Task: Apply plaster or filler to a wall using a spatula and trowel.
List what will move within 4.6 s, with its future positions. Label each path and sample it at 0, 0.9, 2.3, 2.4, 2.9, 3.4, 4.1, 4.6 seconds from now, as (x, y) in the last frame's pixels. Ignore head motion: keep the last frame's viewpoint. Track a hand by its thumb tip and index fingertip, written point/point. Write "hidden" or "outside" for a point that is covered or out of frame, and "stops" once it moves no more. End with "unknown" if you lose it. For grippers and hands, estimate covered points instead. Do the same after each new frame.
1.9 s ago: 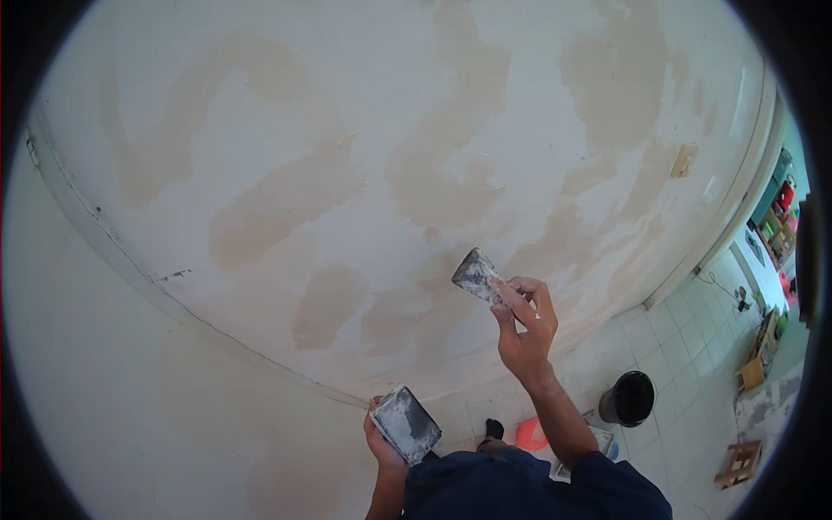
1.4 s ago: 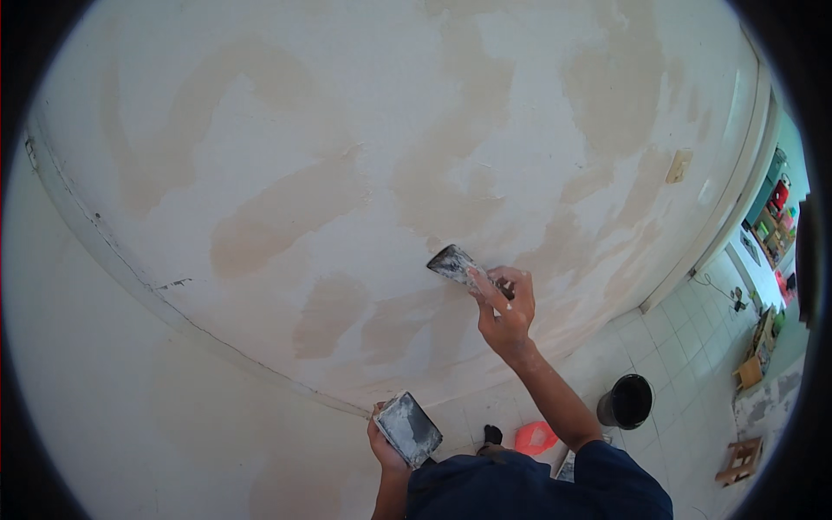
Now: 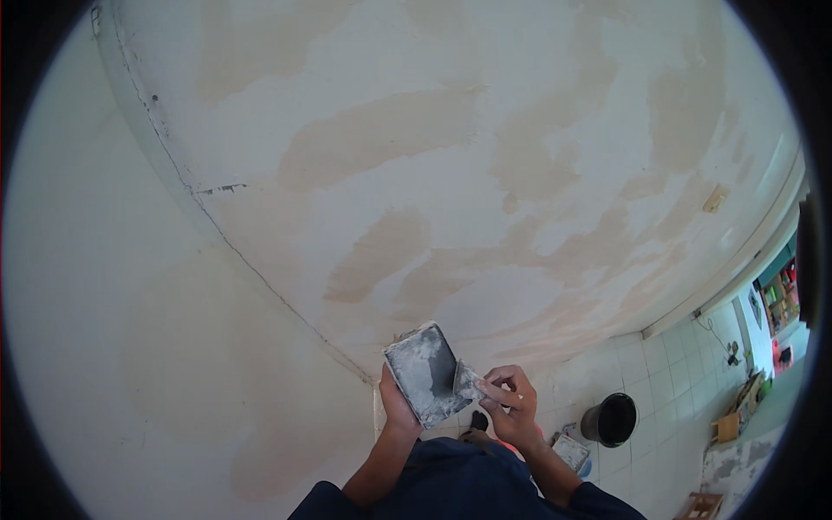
narrow putty knife: (477, 389) (476, 367) (536, 285) (541, 328) (547, 472) (580, 493) (565, 478) (595, 484)
wide rectangular plastering blade: (426, 374) (433, 390) (412, 394) (415, 392) (448, 388) (518, 436) (520, 462) (514, 468)
left hand: (380, 361)/(417, 341) (396, 367)/(417, 362) (378, 374)/(400, 360) (384, 372)/(406, 360) (439, 363)/(458, 365) (519, 414)/(527, 421) (527, 458)/(525, 461) (520, 464)/(517, 464)
right hand: (480, 401)/(477, 385) (485, 386)/(483, 367) (542, 296)/(534, 296) (552, 335)/(543, 335) (547, 477)/(538, 461) (585, 498)/(578, 494) (565, 485)/(570, 480) (596, 490)/(600, 484)

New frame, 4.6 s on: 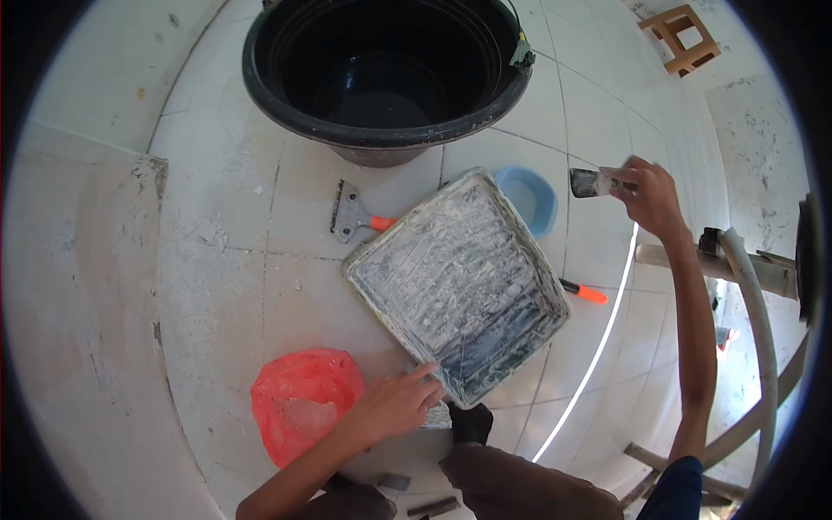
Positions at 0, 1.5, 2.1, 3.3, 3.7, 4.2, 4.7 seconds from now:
narrow putty knife: (601, 183) (320, 359) (305, 371) (355, 385) (463, 369) (486, 345) (488, 346)
wide rectangular plastering blade: (435, 416) (276, 432) (281, 434) (235, 459) (247, 456) (289, 462) (311, 457)
left hand: (432, 397)/(428, 394) (257, 425)/(273, 403) (258, 424)/(279, 405) (209, 453)/(208, 430) (214, 449)/(225, 413) (249, 454)/(267, 422) (264, 443)/(288, 417)
right hand: (621, 192)/(612, 174) (332, 376)/(324, 371) (312, 396)/(299, 385) (374, 417)/(358, 405) (485, 403)/(476, 389) (506, 366)/(498, 356) (512, 370)/(491, 361)

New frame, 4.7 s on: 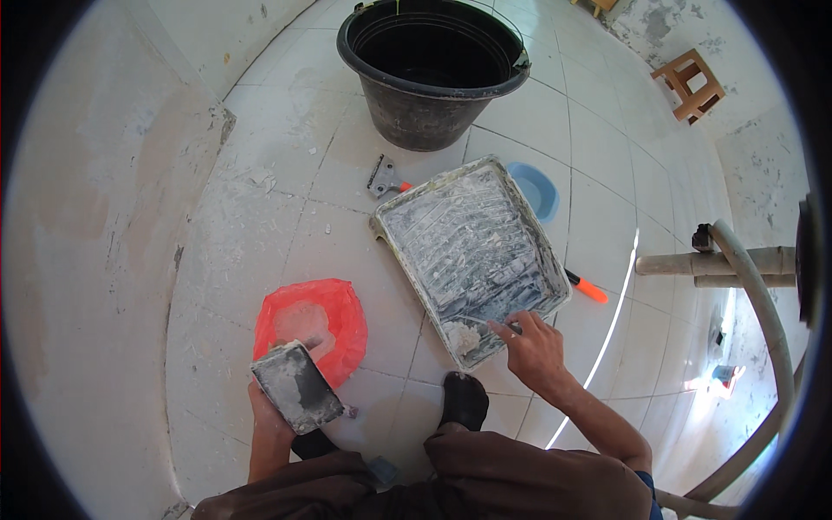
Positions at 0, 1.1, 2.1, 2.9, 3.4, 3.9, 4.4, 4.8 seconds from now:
narrow putty knife: (491, 325) (509, 311) (532, 315) stops
wide rectangular plastering blade: (296, 387) (356, 385) (368, 380) (373, 374) (380, 380) (385, 385) (371, 395) (373, 398)
blue plastic water scoop: (533, 192) (533, 192) (533, 192) (468, 29) (421, 93) (434, 38) (509, 59) (522, 264)
left hand: (254, 358)/(287, 339) (334, 358)/(366, 347) (347, 354)/(377, 345) (330, 331)/(358, 327) (327, 345)/(351, 344) (360, 360)/(385, 364) (349, 366)/(375, 362) (348, 368)/(376, 366)
right hand: (513, 342)/(493, 327) (515, 332)/(518, 308) (566, 214)/(570, 220) (505, 27)/(510, 29) (442, 81)/(443, 87) (476, 37)/(474, 44) (560, 67)/(556, 78) (571, 246)/(569, 251)

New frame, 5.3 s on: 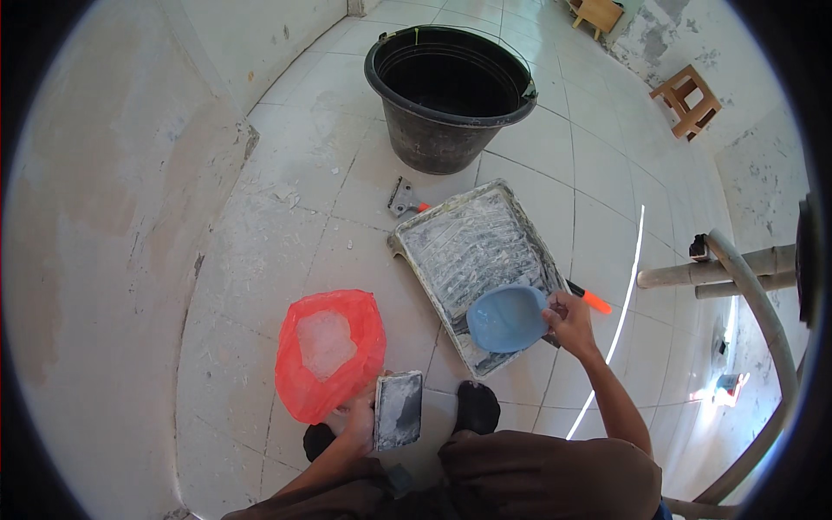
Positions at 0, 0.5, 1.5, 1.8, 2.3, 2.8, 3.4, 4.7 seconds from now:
blue plastic water scoop: (508, 318) (516, 310) (526, 275) (523, 282) (530, 280) (566, 144) (461, 24) (465, 78)
right hand: (545, 313)/(546, 310) (553, 304)/(552, 306) (564, 272)/(565, 276) (563, 279)/(565, 281) (570, 277)/(571, 280) (612, 171)/(601, 176) (496, 38)/(489, 22) (500, 83)/(500, 76)

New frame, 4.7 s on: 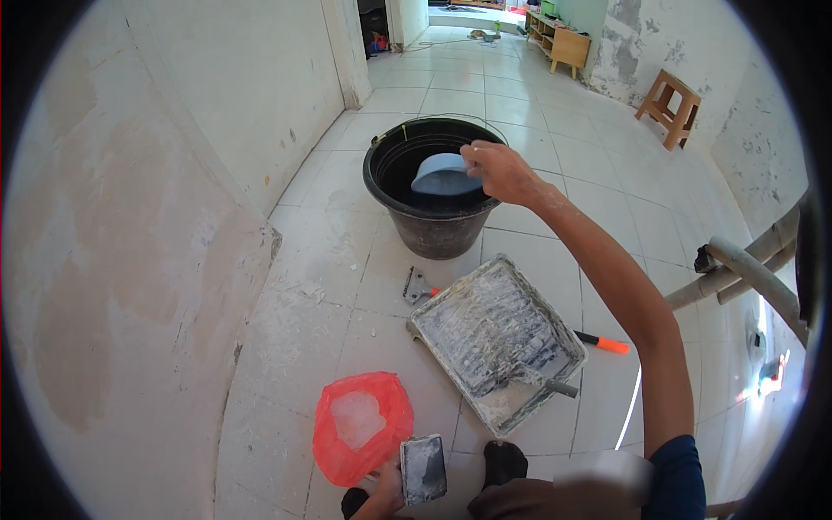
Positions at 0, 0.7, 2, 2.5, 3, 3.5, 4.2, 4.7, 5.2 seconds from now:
narrow putty knife: (541, 380) (541, 380) (577, 322) (599, 307) (580, 310) (563, 331) (543, 354) (539, 352) (527, 365)
wide rectangular plastering blade: (422, 469) (431, 444) (445, 434) stops
blue plastic water scoop: (447, 175) (558, 259) stops
left hand: (401, 451)/(423, 446) (411, 430)/(432, 426) (451, 360)/(436, 350) (442, 374)/(431, 362) (445, 382)/(429, 363) (450, 381)/(430, 362) stops
right hand: (479, 172)/(477, 166) (574, 277)/(572, 278) (588, 329)/(585, 316) (598, 321)/(591, 312) (579, 318)/(578, 318) (577, 339)/(569, 338) (561, 360)/(552, 356) (558, 358)/(551, 355) (550, 370)/(541, 366)

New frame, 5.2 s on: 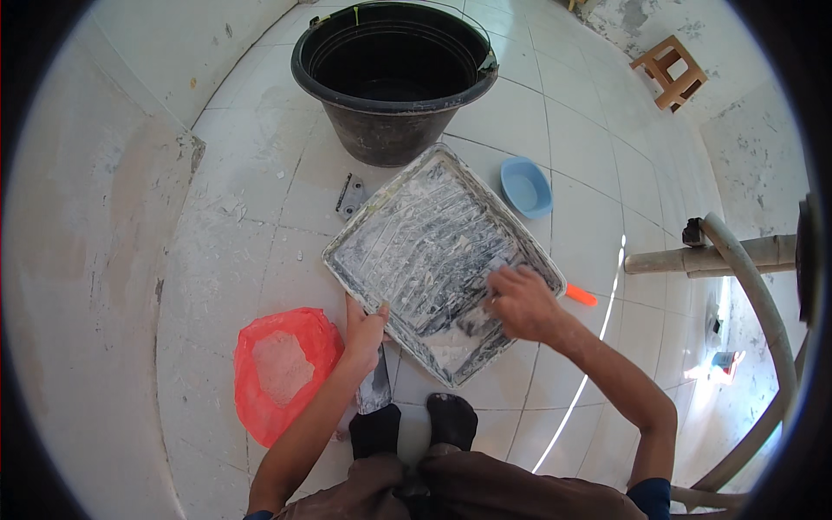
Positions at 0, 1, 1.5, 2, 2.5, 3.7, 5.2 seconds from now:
narrow putty knife: (477, 316) (481, 324) (475, 329) (475, 325) (471, 338) (457, 365) (452, 342)
right hand: (504, 316)/(494, 310) (496, 335)/(487, 329) (492, 338)/(481, 330) (496, 332)/(488, 325) (493, 342)/(485, 335) (477, 379)/(478, 371) (470, 358)/(472, 354)

